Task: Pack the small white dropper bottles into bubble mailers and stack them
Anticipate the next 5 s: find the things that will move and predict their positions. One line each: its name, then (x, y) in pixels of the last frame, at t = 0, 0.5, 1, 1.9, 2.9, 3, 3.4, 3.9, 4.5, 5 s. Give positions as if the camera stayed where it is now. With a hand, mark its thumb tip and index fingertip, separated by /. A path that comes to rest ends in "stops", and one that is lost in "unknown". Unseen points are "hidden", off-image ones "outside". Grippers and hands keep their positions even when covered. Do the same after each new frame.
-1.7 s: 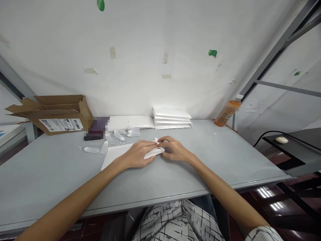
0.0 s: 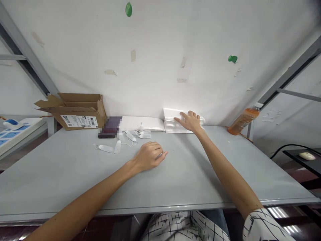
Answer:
white bubble mailer: (143, 123) (143, 123) (143, 123) (143, 123) (143, 123) (140, 123) (141, 120) (152, 92) (192, 148) (170, 156)
left hand: (166, 152)/(160, 157) (166, 153)/(159, 158) (163, 149)/(156, 157) (159, 142)/(152, 152) (162, 146)/(154, 155) (162, 147)/(154, 155) (163, 150)/(156, 159) (162, 149)/(155, 157) (163, 155)/(156, 165) (174, 172)/(173, 157)
right hand: (176, 117)/(181, 114) (177, 117)/(182, 111) (162, 113)/(157, 112) (149, 128)/(147, 126) (149, 127)/(150, 129) (151, 125)/(150, 128) (155, 119)/(151, 120) (159, 103)/(158, 106) (197, 142)/(193, 143) (174, 135)/(170, 136)

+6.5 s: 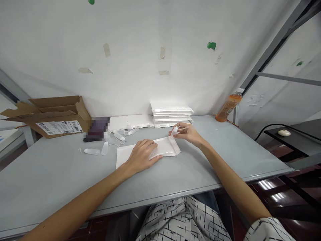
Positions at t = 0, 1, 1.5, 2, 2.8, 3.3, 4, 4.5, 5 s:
white bubble mailer: (148, 152) (147, 151) (146, 151) (147, 150) (147, 150) (147, 150) (145, 149) (141, 156) (142, 155)
small white dropper bottle: (175, 131) (171, 141) hidden hidden hidden hidden hidden hidden hidden
small white dropper bottle: (129, 127) (129, 127) (129, 127) (129, 127) (129, 127) (129, 127) (129, 127) (129, 127) (132, 121)
left hand: (161, 155)/(158, 147) (159, 150)/(159, 143) (158, 150)/(159, 143) (158, 151)/(159, 144) (159, 153)/(159, 145) (159, 153)/(159, 145) (157, 153)/(157, 144) (156, 161)/(151, 152) (155, 160)/(150, 151)
right hand: (174, 135)/(174, 133) (173, 144)/(169, 141) (174, 143)/(172, 142) (175, 143)/(172, 144) (172, 145)/(172, 147) (173, 141)/(171, 141) (174, 129)/(172, 131) (128, 121)/(127, 119) (134, 116)/(132, 119)

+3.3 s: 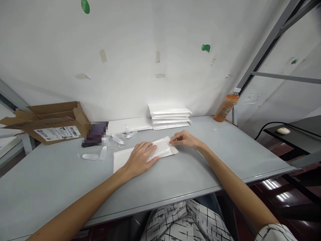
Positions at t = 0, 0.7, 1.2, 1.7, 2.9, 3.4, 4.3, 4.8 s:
white bubble mailer: (145, 154) (144, 153) (140, 160) (141, 159) (138, 154) stops
small white dropper bottle: (127, 130) (127, 130) (127, 130) (130, 125) (165, 144) hidden hidden hidden
left hand: (158, 156)/(157, 148) (156, 156)/(155, 148) (154, 165)/(149, 156) (153, 163)/(149, 154) (154, 155)/(153, 145) stops
right hand: (172, 144)/(169, 144) (172, 131)/(170, 133) (126, 125)/(125, 123) (132, 120)/(130, 123) (165, 147)/(164, 148) (166, 147)/(165, 149) (164, 149)/(162, 151) (164, 150)/(162, 151)

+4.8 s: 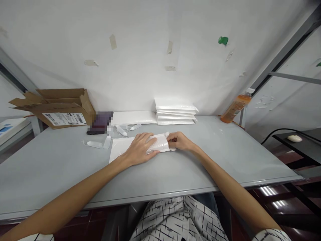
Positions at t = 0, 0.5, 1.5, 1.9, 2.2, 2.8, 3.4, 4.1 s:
white bubble mailer: (141, 147) (141, 147) (142, 146) (144, 146) (146, 145) (150, 143) (148, 146) (147, 145)
left hand: (158, 150)/(157, 141) (158, 151)/(157, 142) (158, 148)/(157, 140) (159, 149)/(158, 139) (159, 151)/(159, 139) (158, 151)/(158, 137) (159, 155)/(160, 140) (157, 152)/(164, 140)
right hand: (167, 145)/(165, 146) (167, 145)/(163, 146) (169, 137)/(172, 138) (170, 137)/(173, 140) (171, 136)/(174, 138) (174, 127)/(173, 131) (168, 135)/(168, 138) (169, 137)/(164, 128)

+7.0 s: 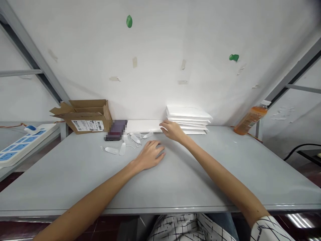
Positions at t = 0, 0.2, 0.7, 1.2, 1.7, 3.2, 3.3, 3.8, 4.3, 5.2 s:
white bubble mailer: (146, 125) (145, 125) (144, 126) (147, 102) (189, 145) (165, 165) (163, 163) (156, 156) stops
small white dropper bottle: (148, 135) (148, 135) hidden hidden hidden (185, 137) (187, 139) (186, 141) (185, 145) hidden
left hand: (164, 153)/(165, 151) (159, 149)/(160, 144) (158, 149)/(158, 146) (160, 143)/(158, 141) (161, 146)/(158, 150) (171, 176)/(162, 159) (168, 170)/(164, 155) (169, 162)/(171, 151) (165, 156)/(167, 145) (171, 159)/(172, 145)
right hand: (165, 126)/(161, 125) (158, 130)/(154, 127) (160, 126)/(155, 126) (161, 113)/(161, 118) (196, 140)/(211, 141) (183, 134)/(179, 132) (186, 138)/(183, 136) (182, 143)/(185, 141) (183, 147)/(185, 146) (182, 148)/(180, 148)

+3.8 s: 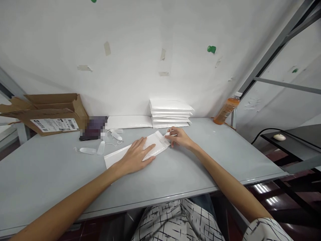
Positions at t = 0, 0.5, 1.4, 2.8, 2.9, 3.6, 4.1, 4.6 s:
white bubble mailer: (137, 152) (136, 150) (138, 150) (96, 166) (95, 164) (133, 149) stops
small white dropper bottle: (117, 136) (117, 136) (117, 136) (115, 136) (118, 135) (162, 138) (159, 140) hidden
left hand: (153, 156)/(155, 145) (148, 151)/(151, 140) (154, 154)/(155, 140) (118, 168)/(130, 150) (119, 166)/(130, 149) (148, 151)/(150, 141) (149, 150)/(151, 138) (148, 149)/(151, 137)
right hand: (165, 137)/(168, 135) (166, 140)/(169, 139) (165, 142)/(164, 142) (119, 139)/(122, 139) (123, 138)/(126, 138) (166, 138)/(166, 141) (162, 140)/(162, 140) (162, 140)/(160, 141)

